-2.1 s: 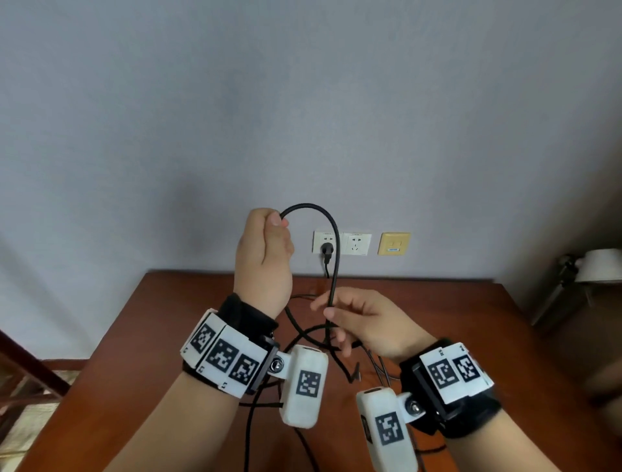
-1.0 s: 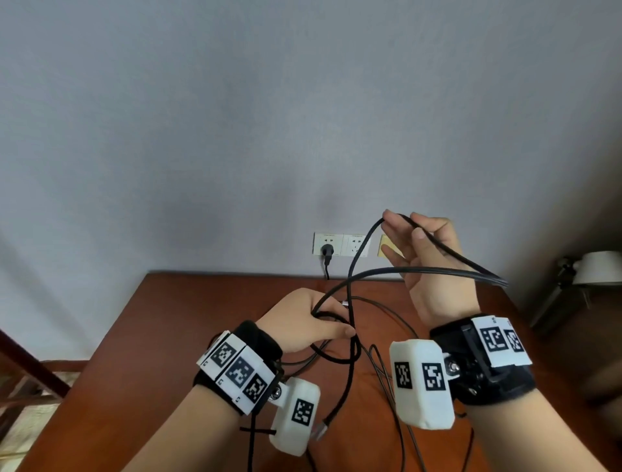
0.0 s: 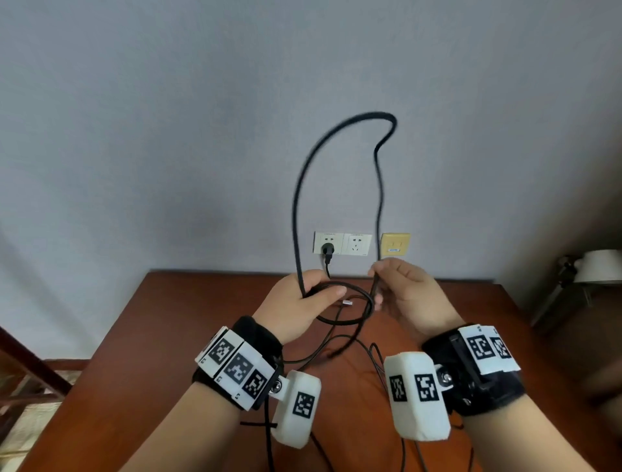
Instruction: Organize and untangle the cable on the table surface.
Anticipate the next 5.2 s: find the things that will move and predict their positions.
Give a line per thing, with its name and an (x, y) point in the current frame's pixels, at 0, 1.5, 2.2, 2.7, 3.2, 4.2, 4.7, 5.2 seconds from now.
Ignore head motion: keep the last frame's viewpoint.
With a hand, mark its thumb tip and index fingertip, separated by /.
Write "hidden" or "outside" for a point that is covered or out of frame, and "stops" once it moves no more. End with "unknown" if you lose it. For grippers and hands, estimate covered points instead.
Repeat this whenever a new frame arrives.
black cable: (295, 214) (329, 279) (344, 282) (338, 288) (337, 283) (341, 286) (351, 283) (348, 281)
left hand: (344, 288)/(337, 300) (328, 286)/(322, 285) (316, 275)/(328, 289) (333, 284)/(329, 306) (317, 276)/(310, 287) (338, 275)/(312, 286) (355, 263)/(336, 280) (337, 270)/(296, 288)
right hand: (372, 265)/(368, 278) (346, 281)/(348, 290) (350, 297)/(345, 289) (344, 283)/(339, 296) (356, 284)/(351, 291) (349, 286)/(340, 291) (348, 273)/(343, 289) (364, 279)/(357, 286)

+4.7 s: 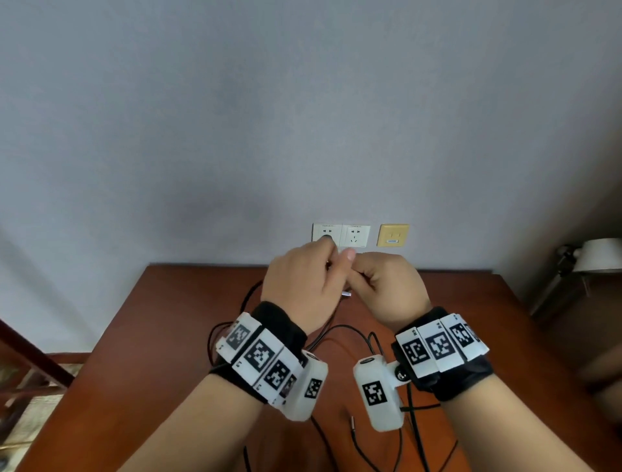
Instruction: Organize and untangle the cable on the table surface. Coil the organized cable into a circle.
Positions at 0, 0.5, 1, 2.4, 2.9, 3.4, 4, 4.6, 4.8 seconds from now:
black cable: (346, 272) (343, 270) (342, 263) (332, 265) (337, 272) (325, 266) (339, 269) (333, 223) (337, 208)
left hand: (349, 251)/(331, 269) (332, 259)/(291, 278) (337, 247)/(336, 243) (306, 249)/(290, 255) (332, 249)/(327, 262) (296, 253)/(282, 269) (329, 263)/(318, 280) (297, 256)/(304, 265) (312, 269)/(325, 246)
right hand: (343, 262)/(339, 278) (359, 268)/(353, 276) (338, 256)/(334, 269) (361, 266)/(358, 277) (330, 273)/(324, 276) (359, 266)/(357, 278) (341, 272)/(339, 278) (378, 244)/(360, 244) (364, 238)/(350, 239)

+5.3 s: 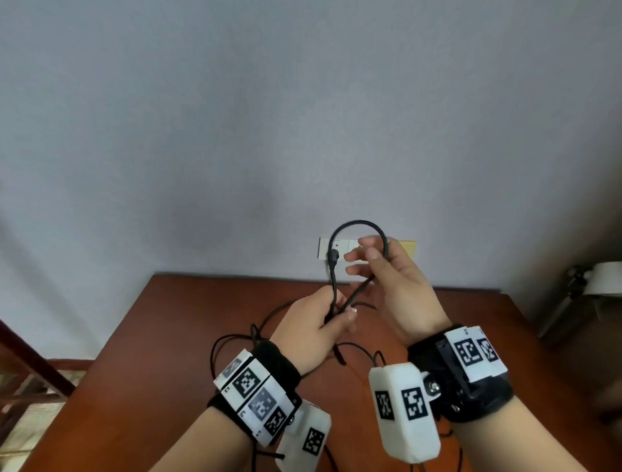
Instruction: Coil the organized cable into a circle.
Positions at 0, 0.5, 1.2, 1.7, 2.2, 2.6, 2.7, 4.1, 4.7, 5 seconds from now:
black cable: (358, 222) (340, 235) (355, 246) (375, 255) (376, 283) (352, 288) (342, 287) (301, 279) (293, 272) (295, 280)
left hand: (356, 312)/(348, 319) (341, 279)/(344, 299) (352, 296)/(342, 261) (350, 314)/(377, 279) (320, 233)/(335, 226) (330, 258)/(347, 239) (334, 245)/(342, 241) (283, 225)/(287, 206) (287, 238)/(302, 240) (295, 235)/(318, 247)
right hand: (365, 248)/(358, 246) (337, 310)/(336, 323) (362, 283)/(370, 308) (356, 284)/(368, 295) (362, 338)/(368, 322) (357, 342)/(355, 328) (356, 338)/(356, 325) (311, 318)/(308, 301) (331, 316)/(338, 331) (349, 316)/(384, 331)

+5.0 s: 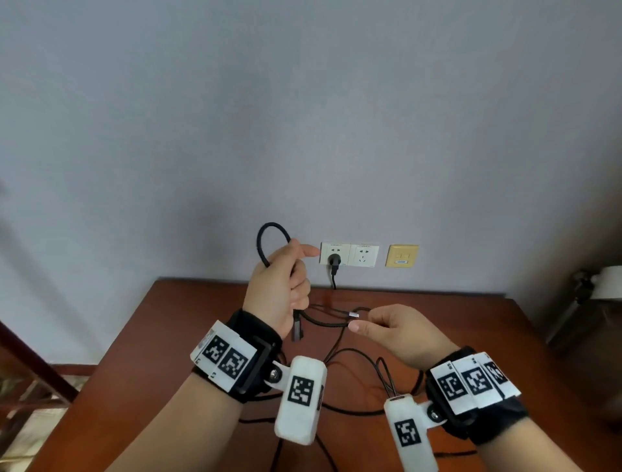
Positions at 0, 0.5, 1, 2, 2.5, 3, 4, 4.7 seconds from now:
black cable: (294, 287) (334, 311) (310, 280) (338, 296) (316, 301) (312, 294) (280, 311) (325, 305)
left hand: (293, 241)/(317, 253) (345, 270)/(353, 315) (336, 283)/(321, 288) (362, 302)/(359, 323) (320, 269)/(337, 266) (317, 267)/(331, 261) (280, 246)/(296, 257) (357, 296)/(364, 294)
right hand: (349, 323)/(384, 338) (340, 308)/(337, 304) (366, 292)/(368, 304) (343, 290)/(347, 293) (339, 297)/(331, 292) (333, 316)/(329, 326) (350, 320)/(340, 322) (349, 281)/(364, 291)

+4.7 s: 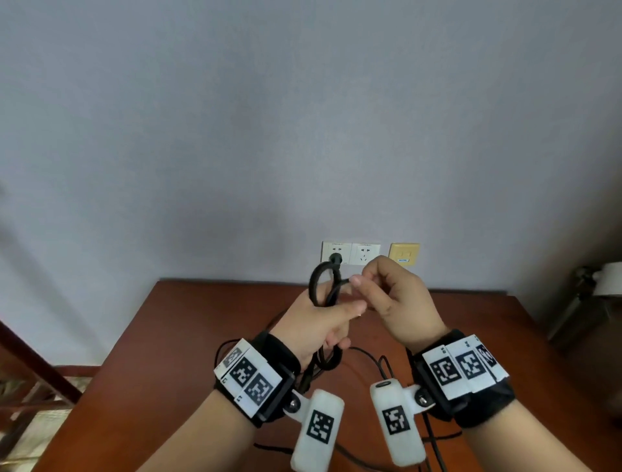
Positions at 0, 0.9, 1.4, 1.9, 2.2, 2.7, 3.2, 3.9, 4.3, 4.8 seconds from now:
black cable: (328, 304) (323, 303) (321, 310) (272, 291) (275, 293) (322, 324) (306, 307) (318, 317) (321, 314) (280, 289)
left hand: (360, 294)/(367, 293) (331, 267)/(350, 259) (335, 282)/(355, 279) (280, 264)/(282, 241) (289, 263)/(307, 268) (344, 288)/(360, 303) (325, 280)/(337, 274) (335, 290)/(345, 280) (336, 279)/(352, 275) (293, 255)/(294, 239)
right hand: (352, 280)/(366, 290) (343, 307)/(345, 324) (337, 321)/(325, 337) (349, 327)/(377, 347) (359, 316)/(347, 317) (329, 322)/(362, 297) (377, 289)/(376, 302) (337, 299)/(318, 273) (334, 308)/(322, 312) (341, 325)/(359, 339)

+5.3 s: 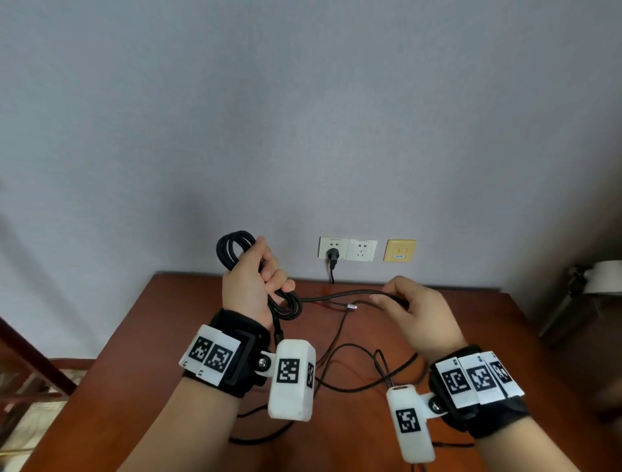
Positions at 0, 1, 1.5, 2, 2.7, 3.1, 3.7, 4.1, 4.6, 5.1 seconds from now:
black cable: (262, 275) (333, 311) (303, 282) (327, 292) (289, 267) (277, 267) (301, 280) (338, 306) (303, 285) (320, 290)
left hand: (266, 238)/(268, 260) (370, 316)/(388, 301) (320, 251)/(333, 247) (347, 266)/(357, 253) (298, 238)/(311, 224) (283, 229)/(297, 231) (326, 257)/(339, 259) (378, 295)/(384, 305) (335, 266)/(341, 257) (344, 268)/(355, 253)
right hand: (373, 298)/(381, 303) (340, 290)/(377, 278) (371, 276)/(373, 285) (356, 286)/(338, 289) (346, 308)/(358, 328) (379, 285)/(377, 290) (354, 292)/(333, 293) (345, 292)/(371, 273) (377, 282)/(381, 282) (354, 287)/(347, 295)

